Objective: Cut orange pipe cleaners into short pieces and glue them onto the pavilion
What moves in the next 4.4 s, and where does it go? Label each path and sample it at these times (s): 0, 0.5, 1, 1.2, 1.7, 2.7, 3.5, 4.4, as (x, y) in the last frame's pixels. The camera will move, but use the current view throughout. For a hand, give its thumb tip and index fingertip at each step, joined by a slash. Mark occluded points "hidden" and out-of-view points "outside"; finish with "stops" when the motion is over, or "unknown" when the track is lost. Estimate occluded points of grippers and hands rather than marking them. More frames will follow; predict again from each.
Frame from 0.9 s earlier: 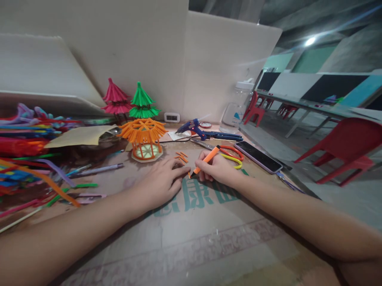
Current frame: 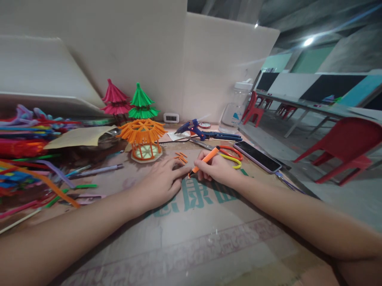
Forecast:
left hand: (179, 179)/(194, 170) (180, 179)/(194, 170) (179, 178)/(193, 169) (180, 179)/(193, 171) (180, 178)/(189, 168) (181, 177)/(184, 175) (181, 178)/(189, 173) (181, 177)/(181, 177)

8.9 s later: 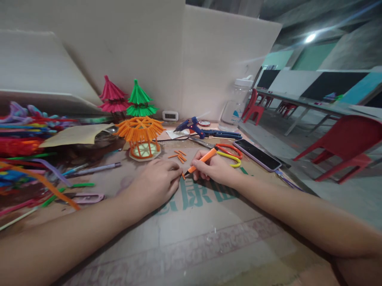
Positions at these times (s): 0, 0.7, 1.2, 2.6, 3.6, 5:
orange marker pen: (201, 161) (201, 161) (201, 162) (209, 155) (205, 163) (193, 169)
short orange-colored stick: (183, 176) (182, 176) (183, 176) hidden (175, 164) (175, 164)
left hand: (179, 177)/(182, 177) (179, 178)/(182, 177) (179, 178)/(183, 176) (178, 179)/(178, 179) (178, 182)/(180, 185) (179, 182)/(191, 176)
right hand: (189, 163)/(195, 167) (189, 164)/(195, 167) (188, 164)/(195, 169) (213, 163)/(204, 158) (211, 169)/(201, 167) (183, 181)/(184, 172)

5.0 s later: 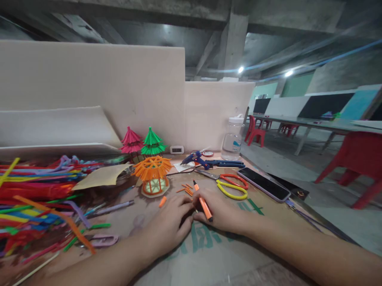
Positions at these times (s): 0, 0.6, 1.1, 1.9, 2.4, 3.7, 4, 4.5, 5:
orange marker pen: (203, 203) (206, 200) (205, 201) (206, 203) (216, 192) (212, 194) stops
left hand: (191, 218)/(201, 211) (190, 219)/(202, 211) (190, 218)/(203, 213) (194, 218)/(200, 219) (195, 220)/(200, 222) stops
right hand: (195, 217)/(195, 207) (202, 215)/(197, 206) (198, 219)/(197, 207) (199, 221)/(198, 209) (204, 189)/(197, 194) (201, 193)/(208, 198) stops

